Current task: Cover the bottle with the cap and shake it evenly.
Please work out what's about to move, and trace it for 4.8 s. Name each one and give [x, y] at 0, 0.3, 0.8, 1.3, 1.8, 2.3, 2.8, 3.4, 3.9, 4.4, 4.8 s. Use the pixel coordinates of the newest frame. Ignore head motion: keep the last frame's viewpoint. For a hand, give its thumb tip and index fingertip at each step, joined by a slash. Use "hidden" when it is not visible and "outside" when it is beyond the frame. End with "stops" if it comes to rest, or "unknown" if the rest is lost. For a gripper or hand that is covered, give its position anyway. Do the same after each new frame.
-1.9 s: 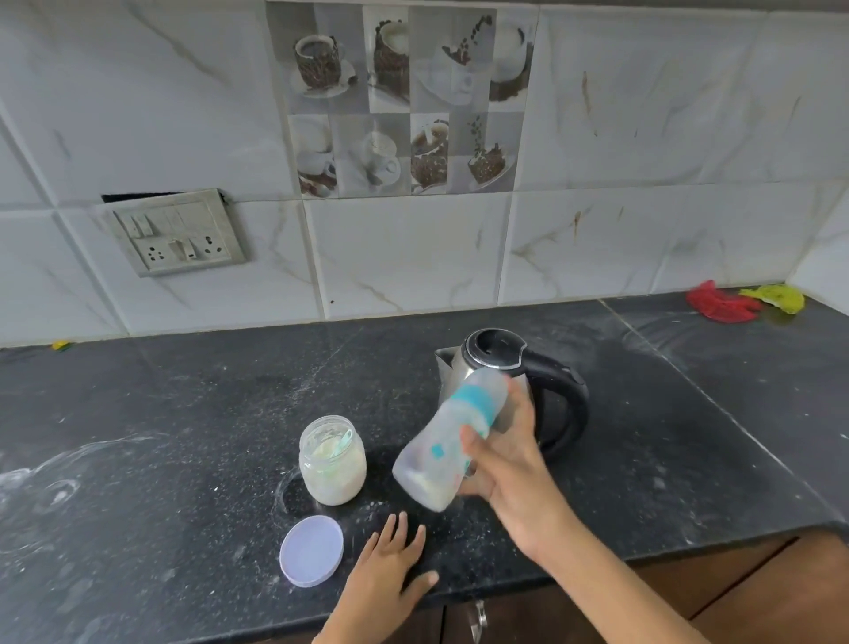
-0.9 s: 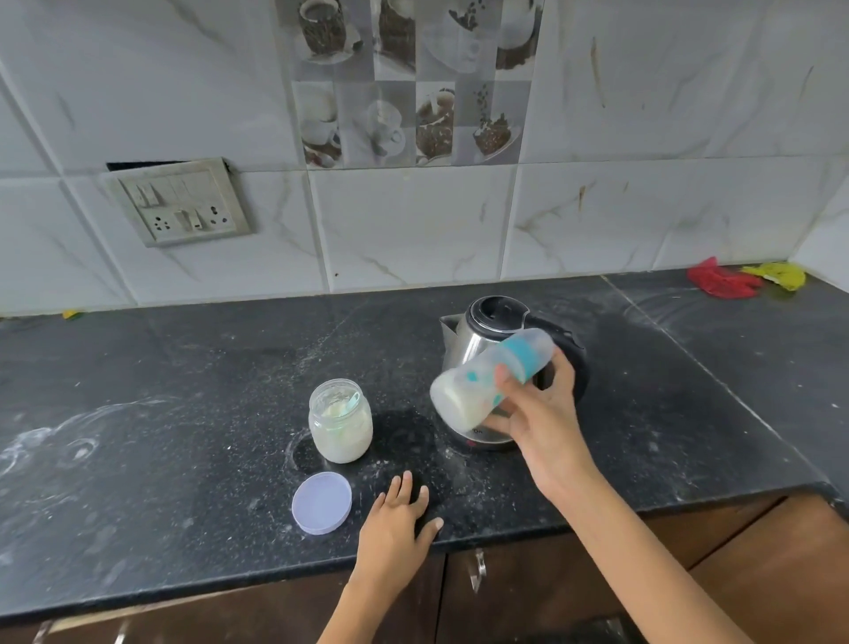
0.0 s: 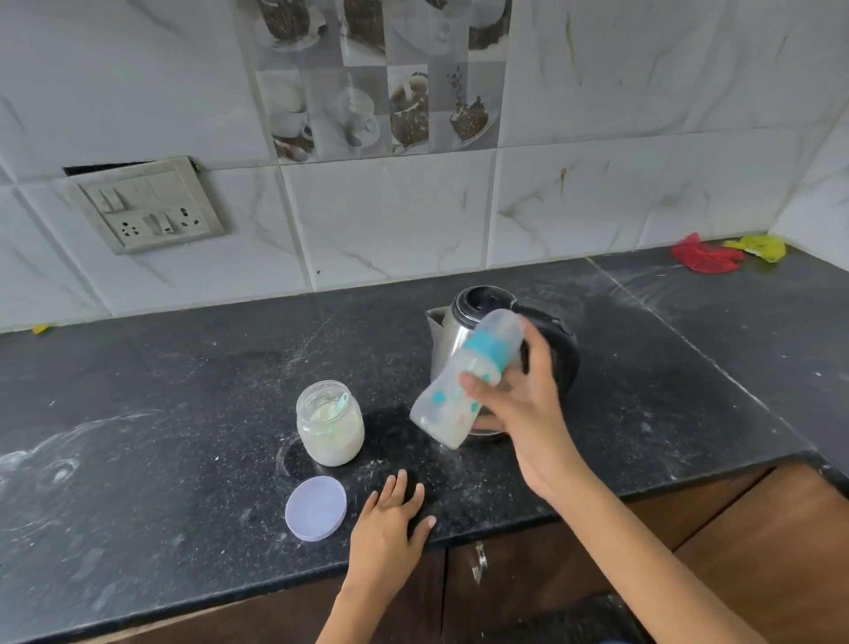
baby bottle with blue collar and clear cap: [467, 378] [459, 387] [462, 415] [470, 365] [455, 384] [465, 373] [463, 354] [455, 385] [435, 402] [446, 406] [463, 401]
right hand: [445, 414]/[480, 336] [458, 396]/[488, 333] [448, 405]/[451, 377] [451, 393]/[491, 318] [451, 385]/[472, 332] [477, 376]/[463, 328] [454, 362]/[486, 303] [458, 376]/[502, 322] [431, 400]/[474, 344] [463, 383]/[499, 336] [476, 381]/[512, 340]

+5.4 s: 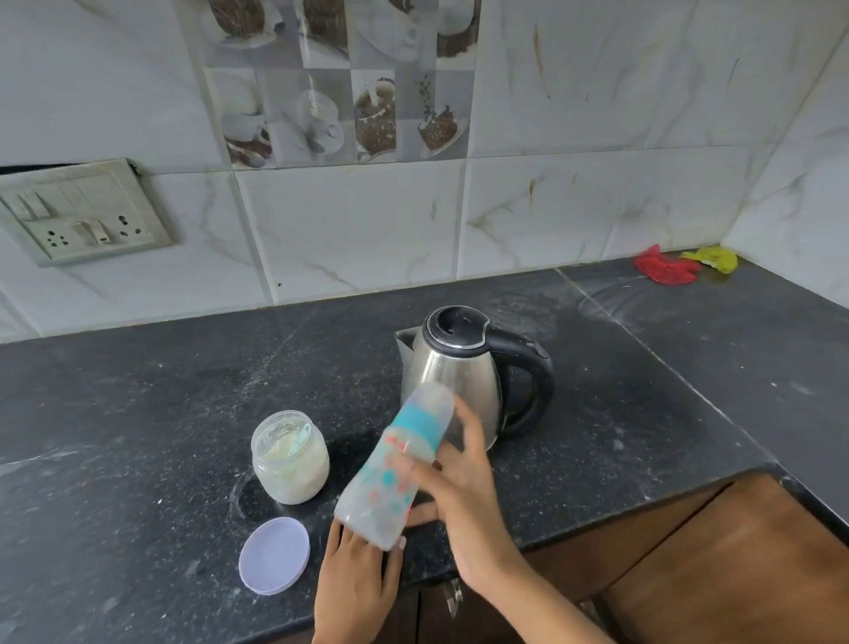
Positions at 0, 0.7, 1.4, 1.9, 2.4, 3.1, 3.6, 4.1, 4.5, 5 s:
baby bottle with blue collar and clear cap: [395, 466] [387, 465] [396, 450] [452, 414] [457, 400] [465, 390] [397, 479] [449, 461] [425, 452] [476, 390]
left hand: [398, 542]/[392, 507] [397, 537]/[388, 509] [397, 532]/[389, 513] [398, 538]/[392, 501] [397, 524]/[391, 498] [391, 517]/[389, 493] [385, 524]/[380, 487] [388, 515]/[388, 494] stops
right hand: [407, 456]/[446, 387] [385, 462]/[434, 384] [394, 447]/[438, 380] [452, 409]/[487, 365] [435, 420]/[465, 375] [467, 387]/[492, 351] [413, 458]/[420, 421] [454, 436]/[444, 414] [440, 427]/[447, 382] [460, 390]/[496, 352]

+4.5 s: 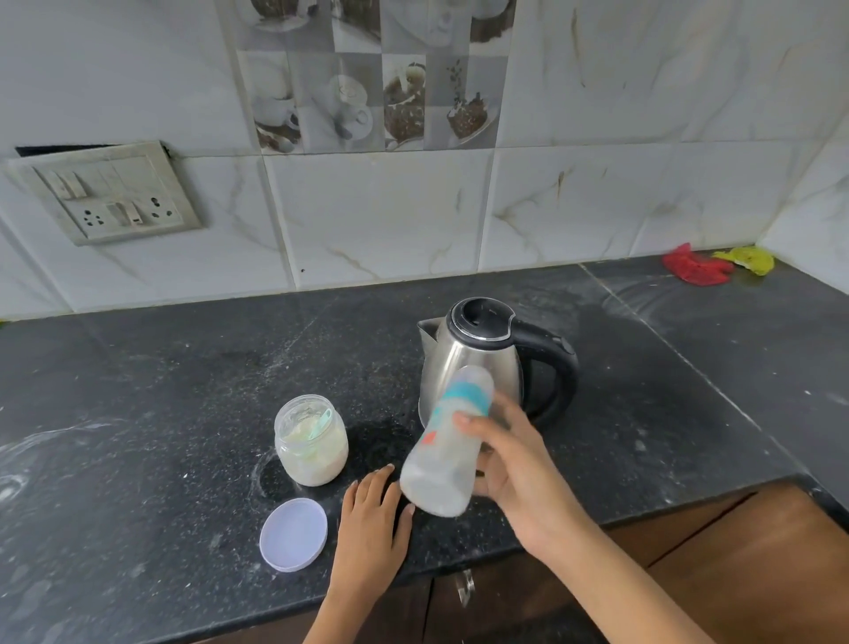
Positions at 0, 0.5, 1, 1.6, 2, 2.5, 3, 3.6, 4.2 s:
baby bottle with blue collar and clear cap: [448, 442] [501, 383] [424, 456] [430, 435] [394, 461] [431, 427] [411, 444] [396, 480] [424, 454]
left hand: [406, 506]/[406, 487] [407, 506]/[407, 486] [405, 507]/[401, 490] [406, 514]/[405, 492] [406, 509]/[398, 476] [408, 510]/[405, 472] [407, 514]/[403, 477] [408, 508]/[396, 469] [403, 511]/[395, 474]
right hand: [466, 418]/[472, 374] [486, 382]/[522, 345] [424, 443]/[457, 377] [429, 422]/[461, 373] [395, 447]/[425, 383] [413, 437]/[439, 387] [406, 434]/[441, 387] [391, 464]/[419, 416] [428, 433]/[447, 401]

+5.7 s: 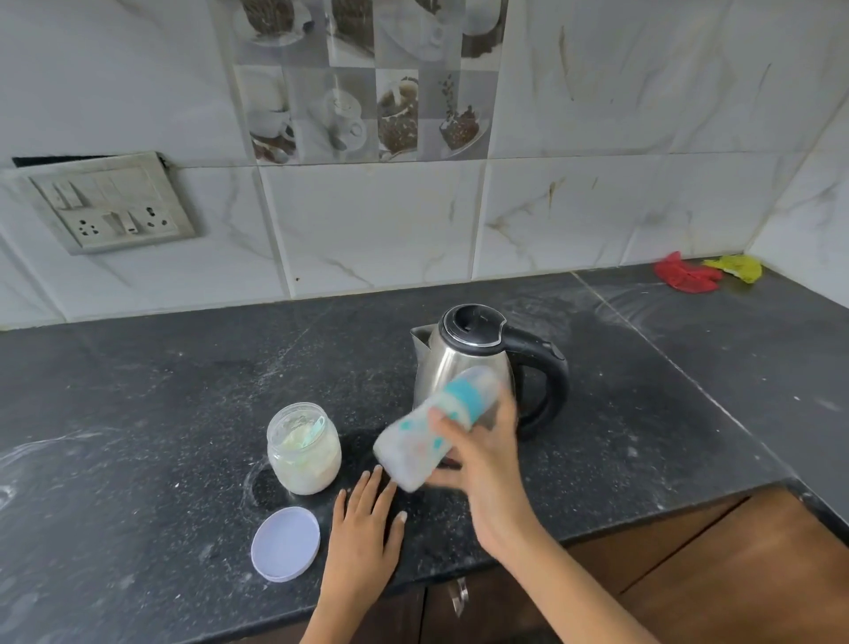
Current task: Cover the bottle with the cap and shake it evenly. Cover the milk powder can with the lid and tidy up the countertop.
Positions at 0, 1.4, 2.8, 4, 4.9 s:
baby bottle with blue collar and clear cap: [436, 429] [414, 457] [441, 477] stops
round lavender jar lid: [285, 543] [285, 543] [290, 537] [301, 421] [293, 428]
left hand: [400, 517]/[395, 481] [396, 517]/[395, 477] [327, 554]/[279, 501] [321, 456]/[277, 422] [324, 463]/[280, 436]
right hand: [413, 445]/[454, 387] [410, 463]/[456, 385] [347, 518]/[349, 493] [283, 447]/[302, 395] [300, 458]/[269, 422]

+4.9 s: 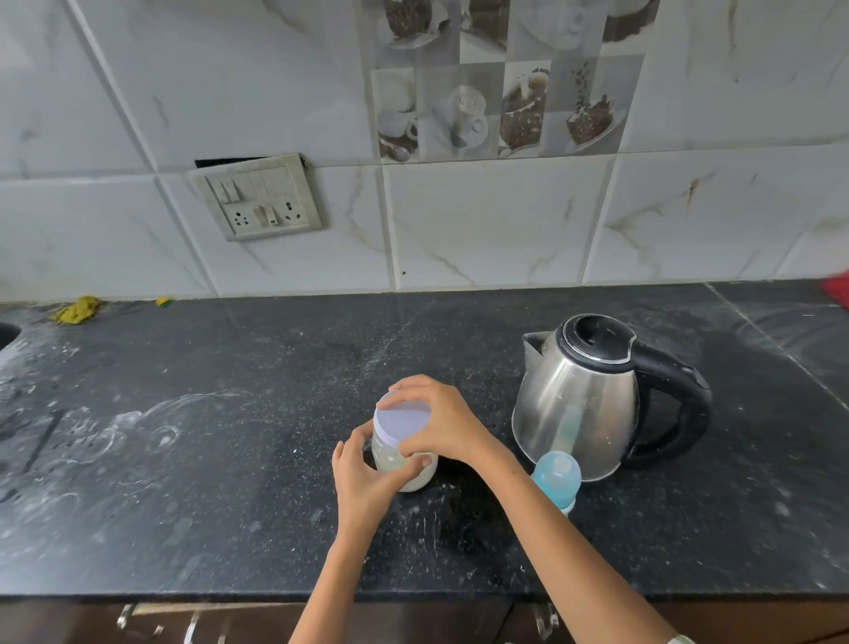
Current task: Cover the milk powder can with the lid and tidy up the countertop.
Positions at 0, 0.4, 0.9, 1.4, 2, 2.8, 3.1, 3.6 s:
baby bottle with blue collar and clear cap: [556, 486] [556, 486] [556, 486] [556, 486] [556, 486] [497, 446] [490, 436] [478, 436]
left hand: [428, 457]/[388, 423] [418, 461]/[384, 424] [420, 460]/[389, 425] [412, 460]/[383, 421] [428, 459]/[374, 418] [428, 458]/[370, 405] [414, 440]/[383, 408] [410, 442]/[382, 405]
right hand: [406, 448]/[381, 410] [379, 447]/[387, 400] [379, 428]/[396, 409] [386, 449]/[397, 404] [456, 446]/[452, 419] [489, 448]/[494, 404] [483, 441]/[483, 396] [480, 439]/[474, 388]

